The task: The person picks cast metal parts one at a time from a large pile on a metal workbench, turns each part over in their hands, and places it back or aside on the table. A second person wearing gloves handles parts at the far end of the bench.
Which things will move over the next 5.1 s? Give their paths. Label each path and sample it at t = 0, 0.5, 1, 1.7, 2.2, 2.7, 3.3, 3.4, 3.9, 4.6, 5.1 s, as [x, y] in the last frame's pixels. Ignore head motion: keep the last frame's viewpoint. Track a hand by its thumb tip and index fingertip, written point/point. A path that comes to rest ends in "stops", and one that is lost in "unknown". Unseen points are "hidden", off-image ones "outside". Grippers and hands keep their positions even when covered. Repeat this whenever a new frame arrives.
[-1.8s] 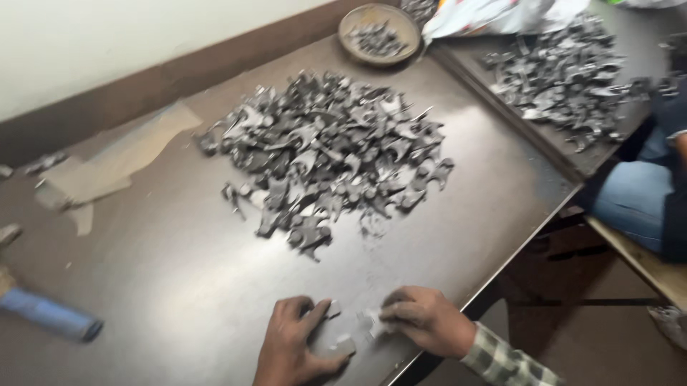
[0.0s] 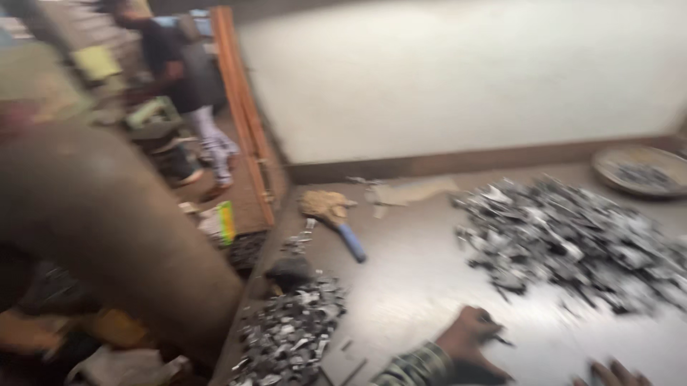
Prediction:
cast metal fork: hidden hidden hidden hidden [547, 330] outside outside outside outside hidden hidden
cast metal fork: hidden hidden hidden hidden hidden [556, 346] [556, 346] [556, 346] [556, 346] [563, 360] outside
left hand: [528, 381]/[523, 321] [519, 362]/[521, 326] [487, 326]/[491, 315] [494, 356]/[514, 343] [496, 383]/[511, 350] outside/[494, 356] outside/[495, 361] outside/[496, 360] outside/[499, 361] outside/[502, 358] outside/[500, 362]
right hand: [548, 360]/[569, 330] [551, 355]/[574, 329] [518, 285]/[529, 263] [452, 248]/[454, 233] [537, 329]/[535, 312] outside outside outside outside/[555, 370] [548, 363]/[555, 346] outside

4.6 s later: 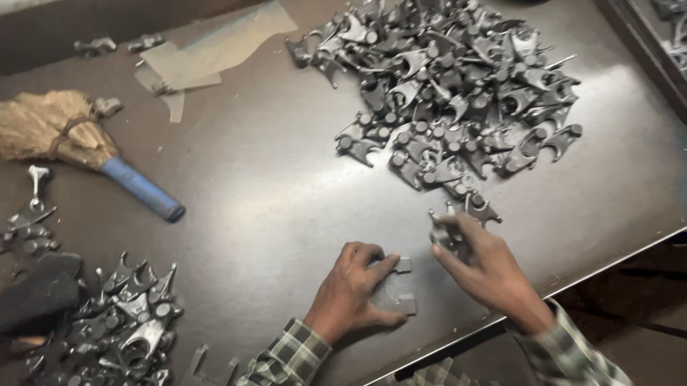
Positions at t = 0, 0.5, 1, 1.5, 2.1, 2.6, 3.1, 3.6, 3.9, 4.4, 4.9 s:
cast metal fork: [449, 236] [442, 282] [423, 286] hidden hidden hidden hidden hidden hidden hidden hidden
cast metal fork: hidden [449, 225] [449, 225] [449, 227] [440, 272] [425, 284] [509, 239] hidden hidden hidden hidden
cast metal fork: [481, 209] [481, 209] [481, 209] [481, 209] [481, 209] [481, 209] [481, 209] [478, 216] [454, 254] [418, 283] hidden
right hand: [438, 250]/[442, 225] [451, 297]/[449, 269] [443, 296]/[437, 270] [457, 263]/[467, 232] [449, 286]/[452, 258] [437, 299]/[434, 275] [536, 244]/[520, 224] [483, 227]/[501, 211] [459, 265]/[463, 244] [443, 292]/[438, 269] [472, 234]/[483, 209]

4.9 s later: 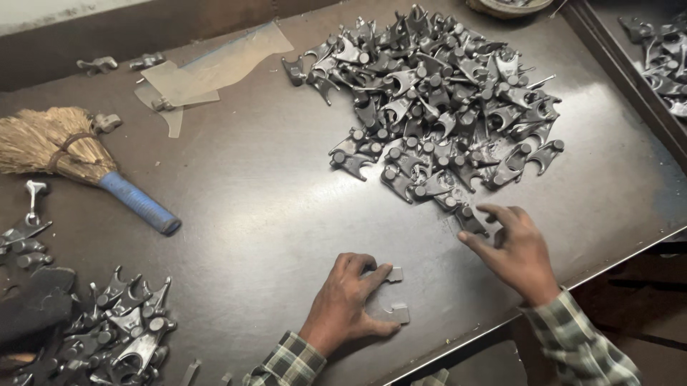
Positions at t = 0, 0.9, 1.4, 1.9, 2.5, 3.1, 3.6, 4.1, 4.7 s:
cast metal fork: [470, 221] [434, 281] [408, 293] [496, 230] [451, 268] [421, 289] [493, 259] hidden hidden
left hand: [394, 331]/[384, 269] [395, 331]/[385, 269] [396, 329]/[386, 268] [396, 327]/[385, 268] [399, 326]/[388, 266] [400, 323]/[389, 267] [380, 276]/[379, 254] [380, 274]/[392, 246] [391, 312]/[382, 263]
right hand: [463, 246]/[474, 221] [447, 297]/[436, 269] [434, 299]/[428, 274] [456, 231]/[463, 222] [466, 270]/[460, 243] [426, 284]/[413, 259] [517, 244]/[501, 227] [469, 162]/[485, 122] [329, 159]/[350, 137]

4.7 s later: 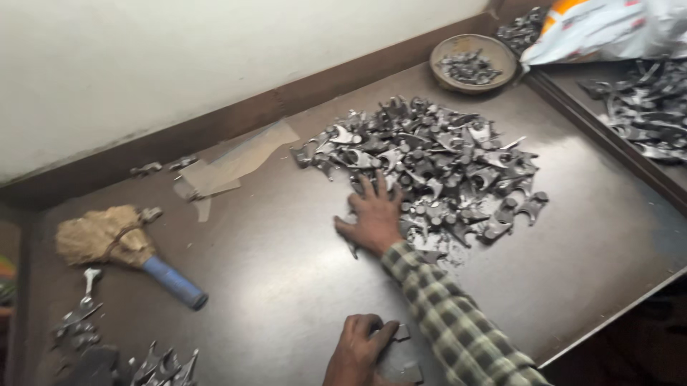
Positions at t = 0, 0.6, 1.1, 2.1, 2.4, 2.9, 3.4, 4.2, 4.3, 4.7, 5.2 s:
cast metal fork: hidden [389, 291] [430, 330] hidden hidden hidden hidden hidden hidden hidden hidden
cast metal fork: hidden hidden [453, 276] [453, 279] [451, 291] [460, 345] [427, 351] hidden hidden hidden hidden
cast metal fork: hidden hidden [472, 269] [472, 269] [472, 269] [472, 269] [472, 269] [484, 282] [473, 292] [439, 351] [473, 325]
left hand: [408, 375]/[395, 323] outside/[392, 326] outside/[394, 326] outside/[397, 327] outside/[397, 328] outside/[399, 328] outside/[399, 328] outside/[398, 329] outside/[399, 328] outside/[399, 327] outside/[403, 326]
right hand: [334, 228]/[352, 206] [389, 274]/[389, 248] [448, 337]/[437, 314] [451, 305]/[455, 277] [454, 309]/[456, 290] [471, 354]/[461, 323] [457, 361]/[445, 336] [490, 299]/[500, 279] [485, 314]/[490, 289] [486, 358]/[464, 330] [454, 337]/[447, 313]

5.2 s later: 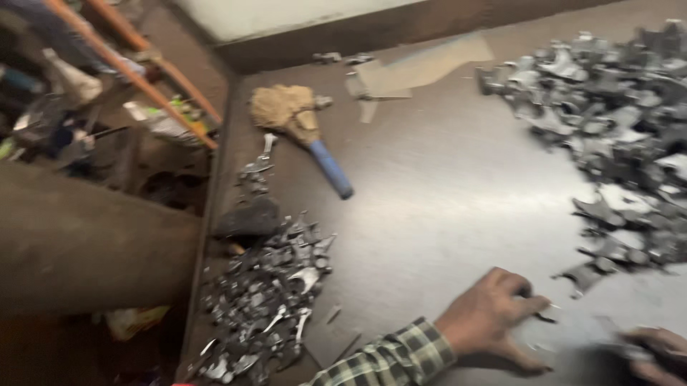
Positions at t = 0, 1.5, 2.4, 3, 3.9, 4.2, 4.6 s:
cast metal fork: [585, 277] [558, 341] hidden hidden hidden hidden hidden
cast metal fork: [612, 249] [612, 249] [611, 251] [582, 343] hidden hidden hidden
cast metal fork: hidden hidden hidden [660, 251] [660, 251] [645, 266] [602, 279]
left hand: [538, 375]/[537, 306] [523, 366]/[530, 302] [516, 365]/[520, 299] [525, 370]/[529, 303] [526, 371]/[527, 302] [528, 370]/[529, 301] [532, 370]/[535, 305]
right hand: [591, 346]/[592, 319] [595, 376]/[578, 339] [641, 268]/[653, 243] [587, 358]/[595, 332] [641, 304]/[660, 284] [642, 290]/[648, 276] [594, 296]/[613, 274]

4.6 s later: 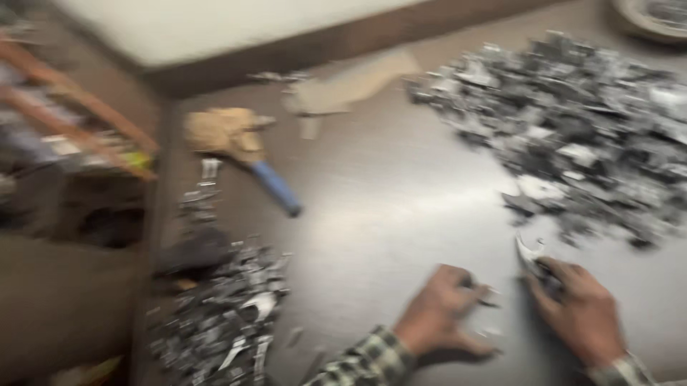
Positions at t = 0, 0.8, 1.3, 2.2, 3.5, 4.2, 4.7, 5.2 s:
cast metal fork: [535, 261] [502, 321] hidden hidden hidden hidden hidden hidden
cast metal fork: hidden [570, 222] [579, 296] [529, 313] hidden hidden hidden hidden
cast metal fork: [526, 204] [526, 204] [526, 204] [526, 204] [526, 204] [533, 310] [511, 320] hidden
left hand: [487, 356]/[482, 294] [483, 353]/[480, 290] [485, 355]/[479, 290] [486, 357]/[480, 292] [487, 357]/[482, 293] [485, 357]/[481, 294] [477, 349]/[478, 288] [475, 279]/[470, 273]
right hand: [530, 276]/[543, 255] [533, 338]/[528, 310] [553, 281]/[551, 264] [538, 323]/[533, 296] [577, 250]/[576, 231] [551, 326]/[534, 288] [545, 356]/[525, 318] outside

